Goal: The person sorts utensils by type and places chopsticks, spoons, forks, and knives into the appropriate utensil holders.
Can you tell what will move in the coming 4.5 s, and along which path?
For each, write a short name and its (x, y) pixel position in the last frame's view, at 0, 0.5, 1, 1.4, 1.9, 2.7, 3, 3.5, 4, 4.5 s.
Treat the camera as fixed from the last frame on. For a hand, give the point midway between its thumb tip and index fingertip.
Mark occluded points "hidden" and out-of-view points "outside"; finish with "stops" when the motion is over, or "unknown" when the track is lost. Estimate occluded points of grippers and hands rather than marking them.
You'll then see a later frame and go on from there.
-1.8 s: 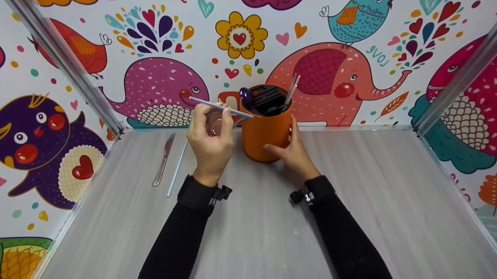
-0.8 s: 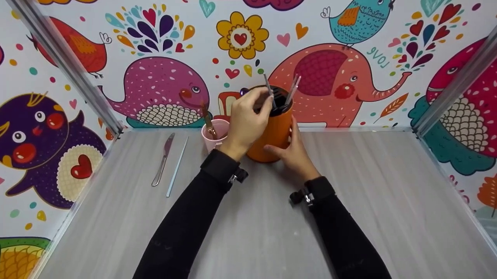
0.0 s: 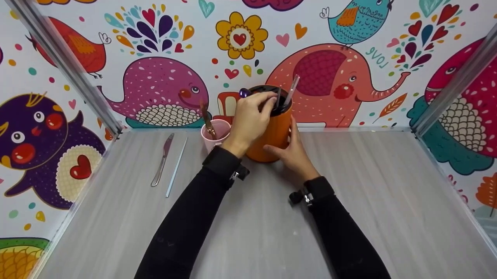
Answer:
light blue chopstick: (176, 167) (176, 167) (176, 167) (176, 167) (180, 160) (184, 152) (186, 154) (186, 140) (192, 125) (224, 112)
left hand: (276, 99) (268, 105) (249, 127) (220, 137) (186, 145) (180, 168) (181, 169) (186, 150) (195, 138) (224, 125)

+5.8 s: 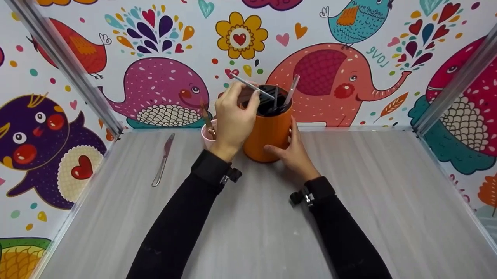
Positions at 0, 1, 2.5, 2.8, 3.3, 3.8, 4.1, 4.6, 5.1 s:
light blue chopstick: (252, 86) (274, 90) hidden hidden hidden hidden hidden hidden hidden
left hand: (258, 92) (276, 98) (255, 136) (244, 147) (196, 145) (168, 160) (162, 172) (161, 175) (165, 174)

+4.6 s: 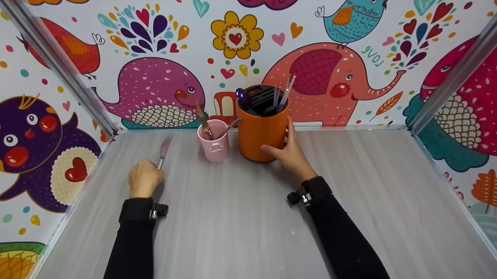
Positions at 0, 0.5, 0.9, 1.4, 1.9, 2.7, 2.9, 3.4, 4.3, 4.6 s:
silver table knife: (162, 160) (166, 158) (167, 150) (171, 139) (180, 129) (191, 101) (193, 100) (201, 106) (209, 112) (211, 115)
left hand: (157, 176) (161, 175) (164, 164) (169, 156) (182, 148) (199, 122) (201, 122) (208, 124) (213, 127) (213, 129)
right hand: (276, 132) (276, 132) (276, 132) (276, 132) (277, 132) (277, 127) (279, 133) (236, 155) (219, 146) (220, 144)

